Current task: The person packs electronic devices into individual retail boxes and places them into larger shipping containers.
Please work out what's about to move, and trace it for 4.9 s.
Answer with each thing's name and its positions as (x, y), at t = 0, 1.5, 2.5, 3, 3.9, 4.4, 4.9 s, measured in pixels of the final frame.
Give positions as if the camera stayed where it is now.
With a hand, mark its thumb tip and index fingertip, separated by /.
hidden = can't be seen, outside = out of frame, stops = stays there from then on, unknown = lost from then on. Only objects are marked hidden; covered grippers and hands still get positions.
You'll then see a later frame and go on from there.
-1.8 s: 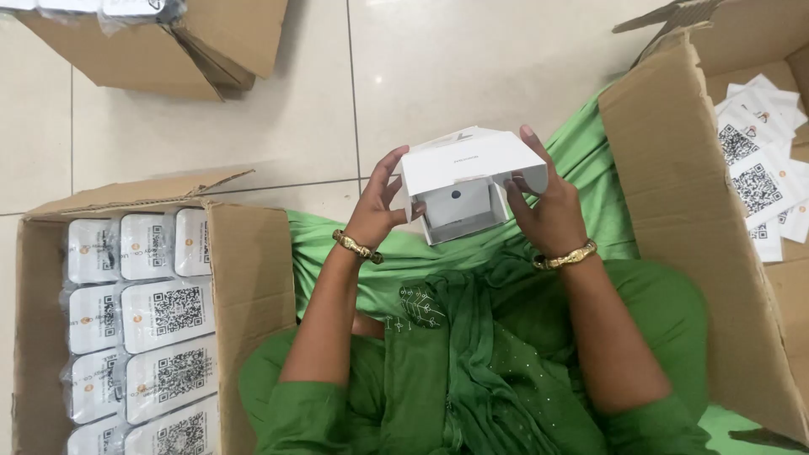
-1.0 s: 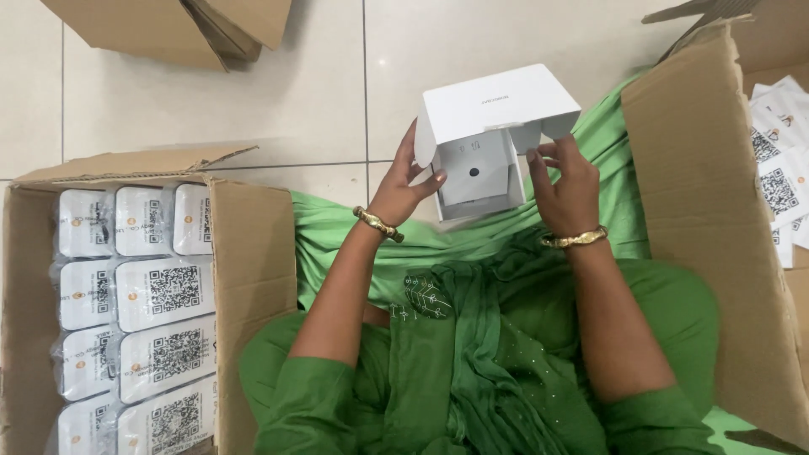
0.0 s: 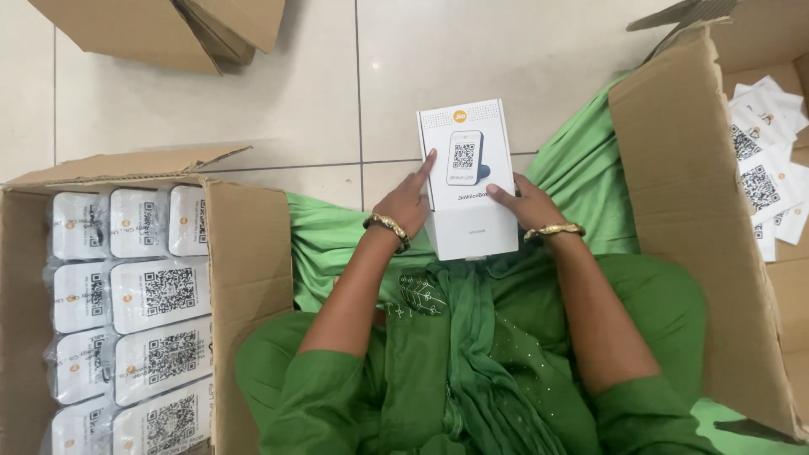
white retail box: (468, 171) (460, 142) hidden hidden hidden hidden hidden
left hand: (419, 203)/(433, 156) (431, 201)/(431, 152) (480, 275)/(485, 246) (477, 279)/(474, 245) (468, 260)/(462, 228) stops
right hand: (489, 189)/(501, 179) (489, 193)/(499, 140) unknown

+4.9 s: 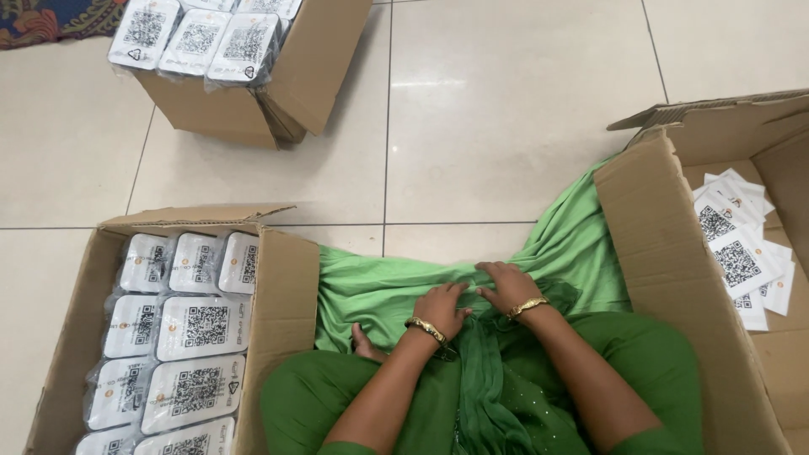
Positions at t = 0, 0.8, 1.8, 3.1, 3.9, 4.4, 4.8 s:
white retail box: hidden (490, 92) (466, 202) (459, 204) (469, 226) (464, 215) (492, 217)
white QR code card: hidden hidden hidden hidden (471, 233) (474, 229) (723, 225)
left hand: (469, 312)/(466, 283) (468, 289)/(463, 267) (463, 279)/(434, 241) (441, 246)/(422, 228) (434, 245)/(422, 231) (462, 259)/(438, 225) (679, 267)/(678, 217)
right hand: (479, 291)/(479, 265) (491, 151)/(526, 122) (483, 245)/(502, 226) (495, 225)/(506, 217) (515, 215)/(544, 177) (485, 256)/(507, 236) (717, 261)/(764, 254)

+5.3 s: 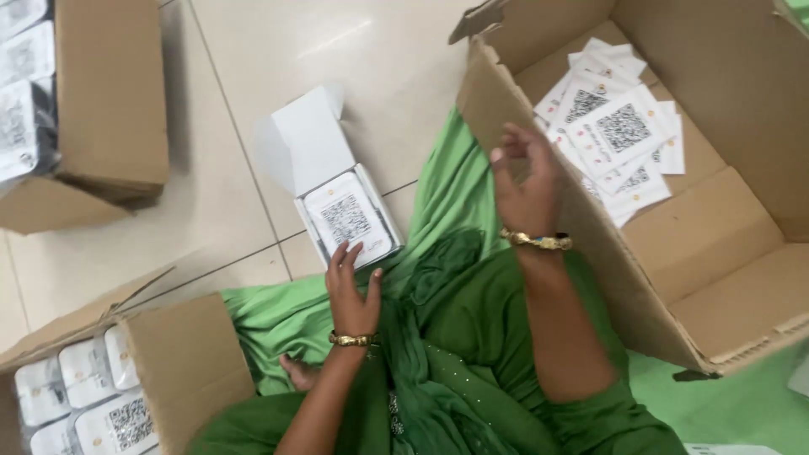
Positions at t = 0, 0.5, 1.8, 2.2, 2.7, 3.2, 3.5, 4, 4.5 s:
white retail box: (341, 205) (339, 220) (263, 234) (263, 234) (263, 234) (310, 216) (311, 228) (296, 238) (310, 242)
plastic-wrapped white QR device: (346, 220) (345, 235) (83, 452) (151, 401) (126, 437) stops
left hand: (378, 271)/(358, 243) (363, 278)/(316, 250) (128, 429)/(100, 439) (190, 385)/(161, 401) (173, 409)/(91, 451) (261, 204)/(260, 204) (250, 192)/(261, 181) (295, 254)/(259, 208) (306, 264)/(267, 213)
right hand: (494, 159)/(510, 132) (331, 211)/(353, 179) (177, 370)/(158, 369) (175, 371)/(159, 373) (294, 307)/(272, 284) (389, 265)/(368, 254) (384, 288)/(360, 271) (336, 210)/(345, 172) (357, 218)/(357, 201)

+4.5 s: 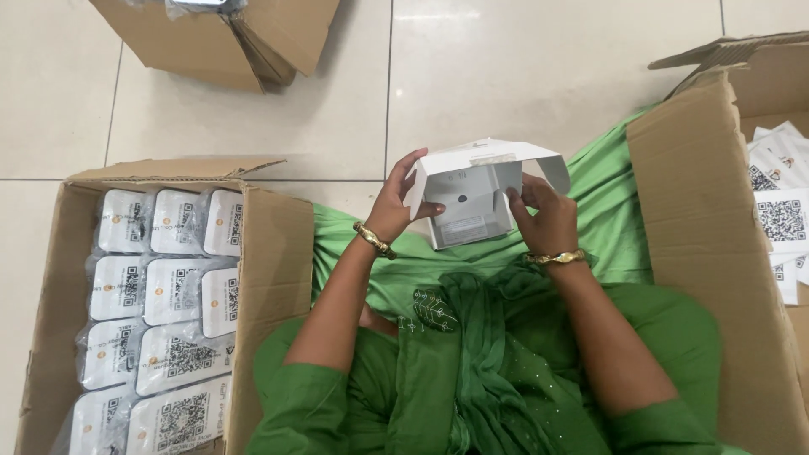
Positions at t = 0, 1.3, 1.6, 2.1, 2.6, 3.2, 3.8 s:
white retail box: (470, 195) (465, 205) (468, 198) (462, 193) (463, 188) (470, 166) (471, 144)
left hand: (443, 214)/(425, 151) (409, 227)/(431, 176) (425, 224)/(418, 180) (449, 251)/(440, 232) (470, 248)/(449, 235) (454, 234)/(429, 190) (436, 206)/(444, 161)
right hand: (510, 192)/(519, 176) (534, 225)/(532, 197) (519, 221)/(539, 197) (494, 237)/(500, 218) (493, 229)/(501, 213) (487, 224)/(508, 194) (507, 201)/(508, 157)

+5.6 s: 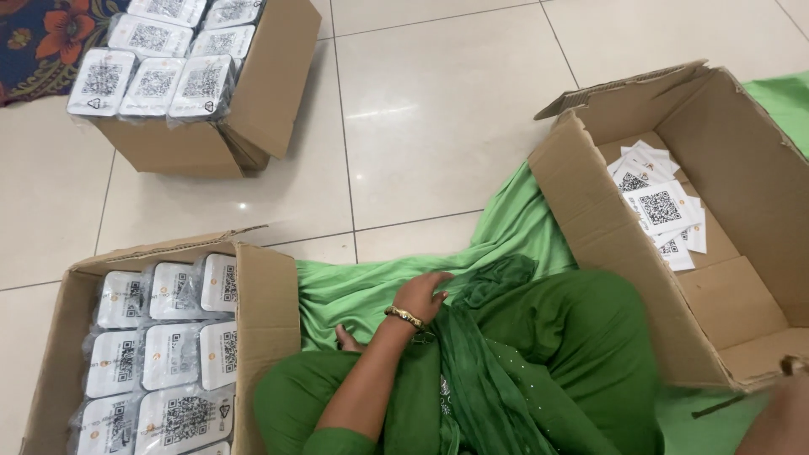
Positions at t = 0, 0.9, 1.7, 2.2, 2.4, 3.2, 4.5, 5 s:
white retail box: hidden hidden hidden hidden hidden (411, 54) (382, 150) (344, 129)
left hand: (445, 293)/(450, 275) (434, 279)/(431, 250) (435, 280)/(433, 255) (438, 282)/(435, 255) (438, 282)/(435, 255) (420, 300)/(415, 276) (415, 315)/(413, 289) (426, 318)/(416, 294)

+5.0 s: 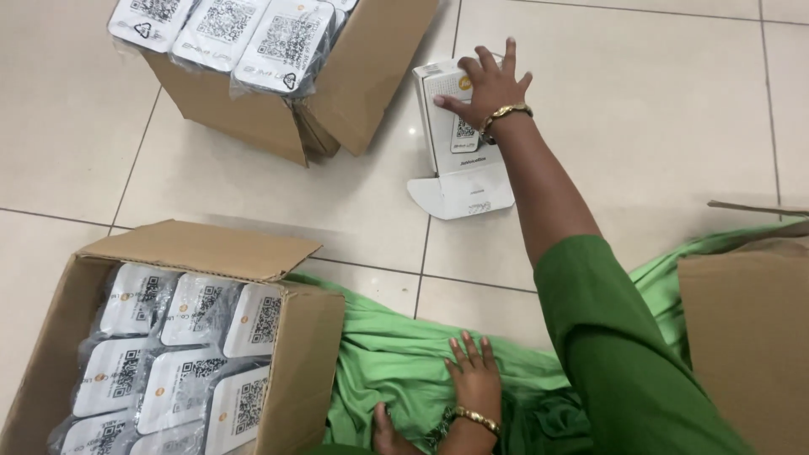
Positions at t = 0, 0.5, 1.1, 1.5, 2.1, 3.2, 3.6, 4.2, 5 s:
white retail box: (465, 126) (481, 233) (517, 301) (538, 324) (520, 274) (548, 288) (525, 285) (507, 287) (501, 352)
white QR code card: hidden hidden hidden hidden (518, 282) outside outside hidden hidden
plastic-wrapped white QR device: hidden hidden hidden hidden hidden (546, 308) (526, 301) (572, 306) (240, 433)
left hand: (485, 369)/(481, 336) (492, 363)/(478, 329) (503, 360)/(460, 350) (519, 378)/(470, 383) (502, 333)/(481, 280) (528, 362)/(511, 314) (507, 352)/(476, 298) (527, 367)/(471, 293) (224, 454)/outside
right hand: (438, 113)/(462, 63) (446, 193)/(474, 169) (544, 320)/(576, 300) (568, 348)/(578, 351) (543, 308)/(562, 288) (680, 339)/(688, 315) (526, 275)/(558, 253) (593, 278)/(592, 263) (296, 423)/(274, 383)

